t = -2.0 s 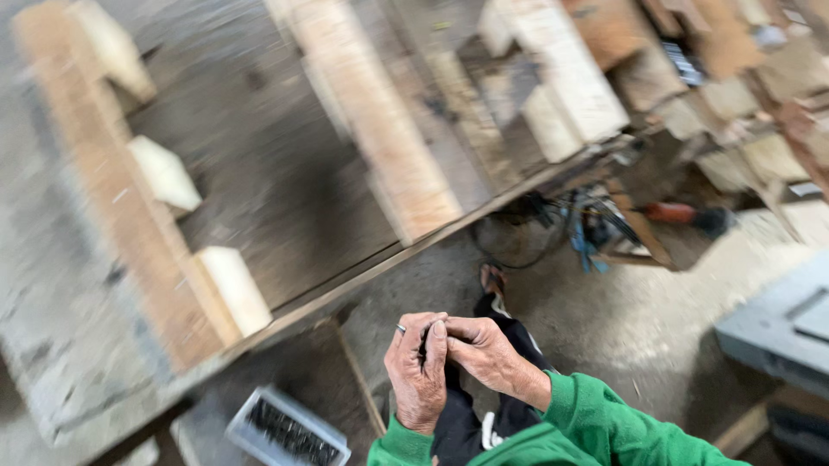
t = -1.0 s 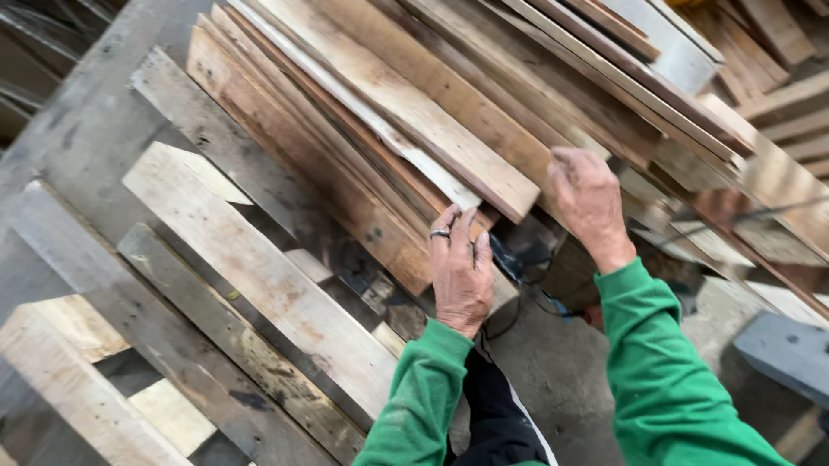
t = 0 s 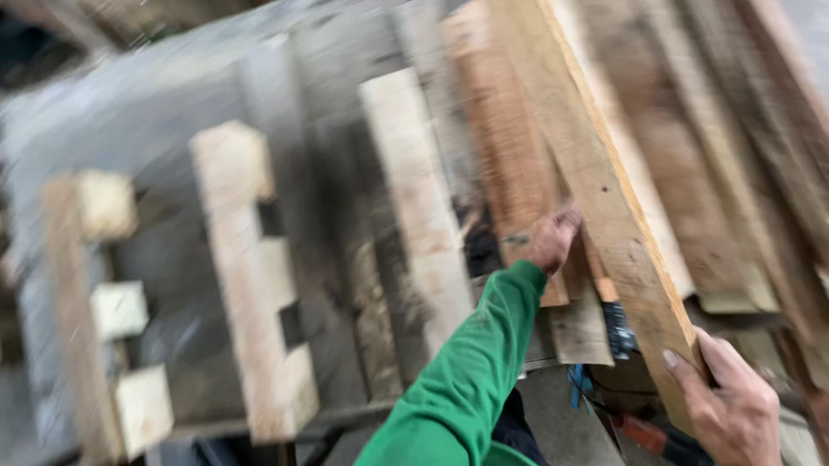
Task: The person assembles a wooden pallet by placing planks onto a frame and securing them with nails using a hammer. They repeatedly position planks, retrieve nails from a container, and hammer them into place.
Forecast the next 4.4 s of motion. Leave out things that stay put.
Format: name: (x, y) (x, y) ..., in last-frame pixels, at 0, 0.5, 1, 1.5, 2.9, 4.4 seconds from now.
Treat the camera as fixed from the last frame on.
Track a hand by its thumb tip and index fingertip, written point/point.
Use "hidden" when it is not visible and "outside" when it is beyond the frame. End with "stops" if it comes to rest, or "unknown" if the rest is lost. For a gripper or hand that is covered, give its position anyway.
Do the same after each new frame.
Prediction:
light wooden plank with a dark knot: (598, 194) (215, 418) outside outside outside outside
brownish wooden plank with nail holes: (635, 175) (635, 175) (635, 175) (635, 175) (606, 203) (384, 306)
left hand: (584, 213)/(567, 194) outside/(173, 457) outside outside outside/(442, 462) outside/(294, 421)
right hand: (670, 357)/(684, 329) outside/(350, 440) outside/(440, 464) outside (643, 383)/(665, 334) (473, 457)/(461, 390)

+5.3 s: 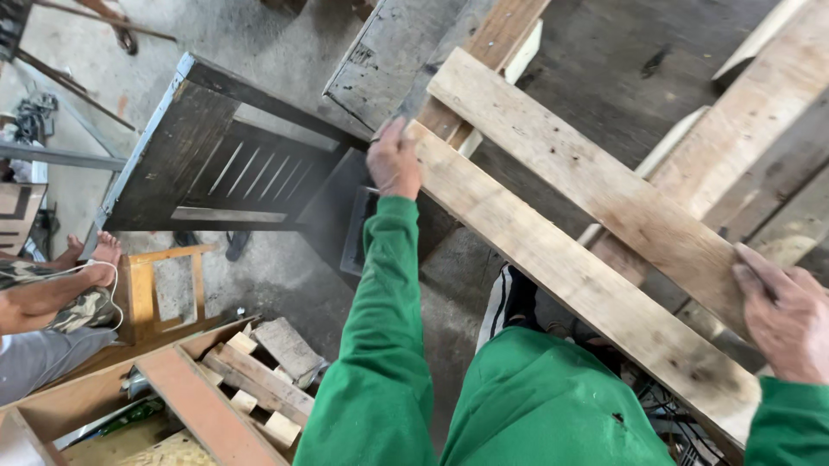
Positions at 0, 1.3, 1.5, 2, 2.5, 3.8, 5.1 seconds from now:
light wooden plank with a dark knot: (576, 278) (578, 283) (581, 283) (579, 288) (570, 272) (634, 307) (752, 399)
brownish wooden plank with nail holes: (602, 188) (562, 228) (562, 228) (562, 228) (578, 215) (692, 129) (692, 129)
left hand: (409, 129)/(402, 116) (415, 117)/(415, 97) (419, 116)/(419, 96) (406, 116)/(400, 95) (617, 199)/(594, 173) outside outside
right hand: (744, 277)/(748, 263) outside outside outside/(828, 463) outside outside outside/(820, 389)

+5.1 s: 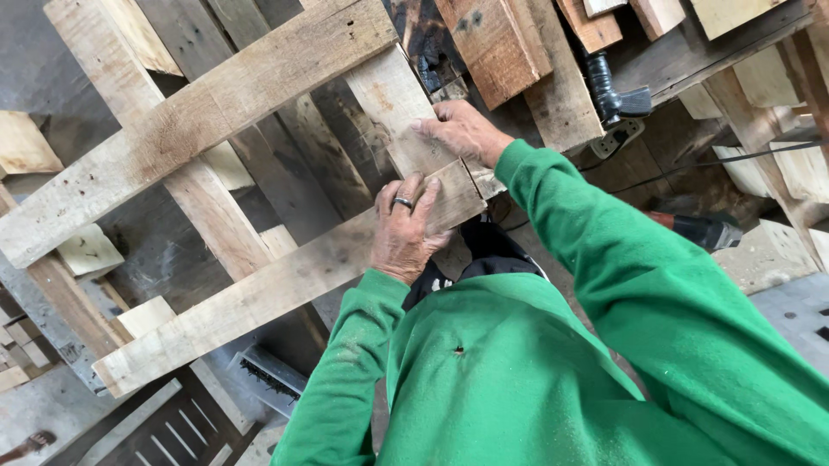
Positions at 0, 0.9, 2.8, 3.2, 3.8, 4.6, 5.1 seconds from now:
light wooden plank with a dark knot: (298, 281) (314, 275) (199, 246) (202, 215) hidden hidden hidden
clear plastic container of nails: (269, 378) (269, 378) (269, 378) (269, 378) (271, 364) (230, 399) (188, 449)
left hand: (447, 239)/(437, 181) (450, 244)/(441, 185) (107, 357)/(120, 356) (291, 346)/(296, 335) (336, 363)/(349, 376) (288, 379)/(293, 370) (276, 388)/(290, 365)
right hand: (415, 127)/(419, 130) (499, 211)/(499, 199) (480, 252)/(483, 238) (373, 282)/(377, 275) (281, 377)/(272, 377) (305, 353)/(292, 349) (286, 375)/(286, 370)

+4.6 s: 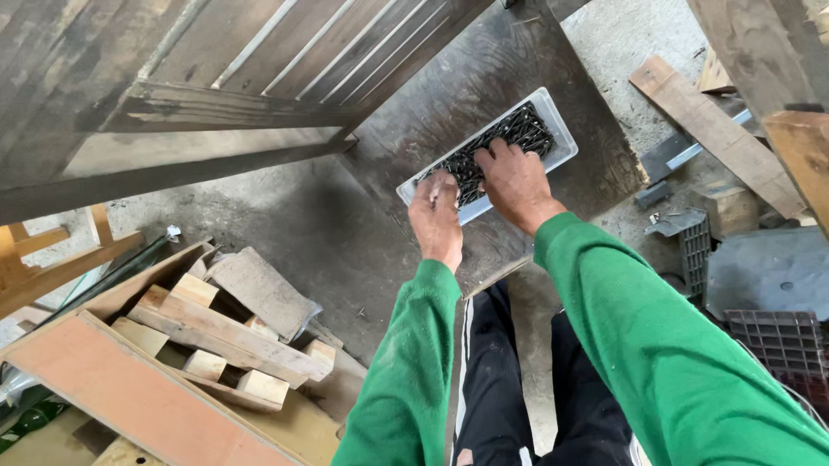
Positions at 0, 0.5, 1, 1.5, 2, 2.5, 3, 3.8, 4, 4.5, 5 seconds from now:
clear plastic container of nails: (490, 153) (462, 160) stops
handful of dark nails: hidden (459, 183) (441, 204) (452, 194) (449, 182) (446, 181) (453, 173) (451, 195) (458, 197) (429, 191) (520, 288)
left hand: (450, 179)/(448, 170) (431, 166)/(456, 164) (418, 178)/(430, 182) (433, 170)/(450, 180) (426, 155)/(449, 166) (421, 154)/(440, 159) (427, 156)/(438, 146) (413, 154)/(434, 164) (411, 155)/(438, 167) (393, 152)/(411, 169) (501, 197)/(539, 226)
right hand: (484, 184)/(485, 160) (479, 191)/(479, 183) (493, 178)/(497, 155) (507, 167)/(506, 162) (465, 211)/(464, 181) (481, 164)/(486, 153) (483, 179)/(485, 171) (477, 214)/(482, 210) (482, 218)/(483, 213) (449, 214)/(444, 206) (657, 324)/(628, 302)

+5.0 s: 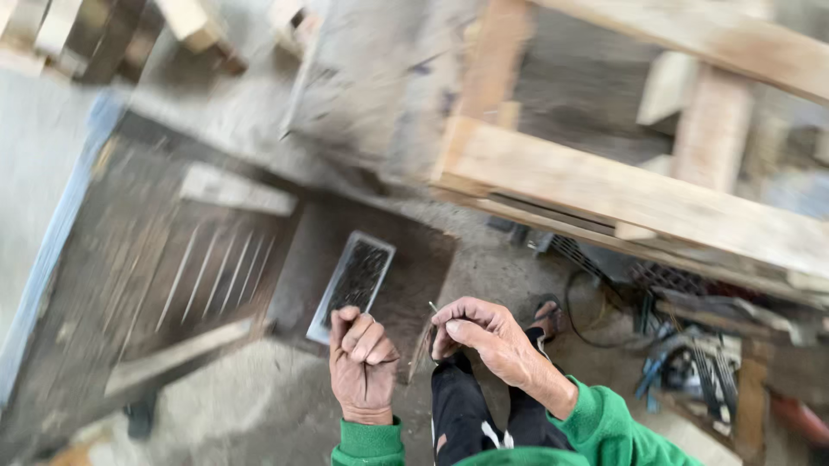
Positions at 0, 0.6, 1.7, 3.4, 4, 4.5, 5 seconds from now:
light wooden plank with a dark knot: (635, 201) (635, 201) (707, 248) (686, 226) (713, 249) (703, 250) (682, 245)
handful of dark nails: (365, 347) (714, 342) outside outside outside outside outside
left hand: (330, 311)/(344, 311) (735, 322)/(727, 333) outside outside outside outside outside
right hand: (451, 323)/(435, 322) (758, 359)/(755, 346) outside unknown

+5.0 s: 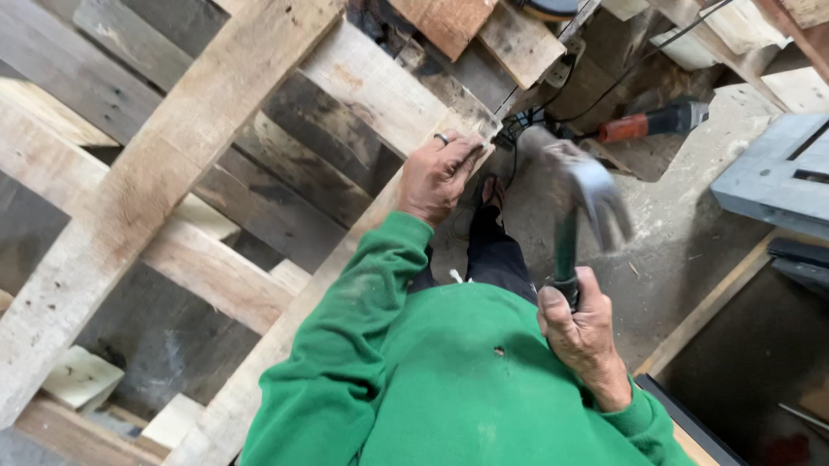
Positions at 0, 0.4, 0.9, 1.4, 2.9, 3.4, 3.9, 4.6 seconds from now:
light wooden plank with a dark knot: (317, 291) (307, 290) (300, 304) (297, 316) (288, 308) (288, 308) (288, 308) (225, 301)
claw hammer with black grip: (567, 233) (554, 207) (688, 256) (766, 354) (556, 205) (556, 180) (359, 295) (138, 423)
handful of dark nails: (456, 166) (460, 141) (412, 135) (404, 124) (402, 109) (382, 322) outside outside
left hand: (477, 146)/(478, 132) (479, 146)/(482, 135) (424, 111)/(421, 99) (411, 105)/(412, 95) (398, 85)/(396, 78) (350, 304)/(357, 302) outside outside
right hand: (539, 275)/(544, 277) (537, 276)/(548, 280) (591, 298)/(592, 279) (692, 338)/(638, 296) (549, 239)/(553, 250) (566, 232)/(556, 216) (467, 256)/(471, 243) (139, 441)/(186, 432)

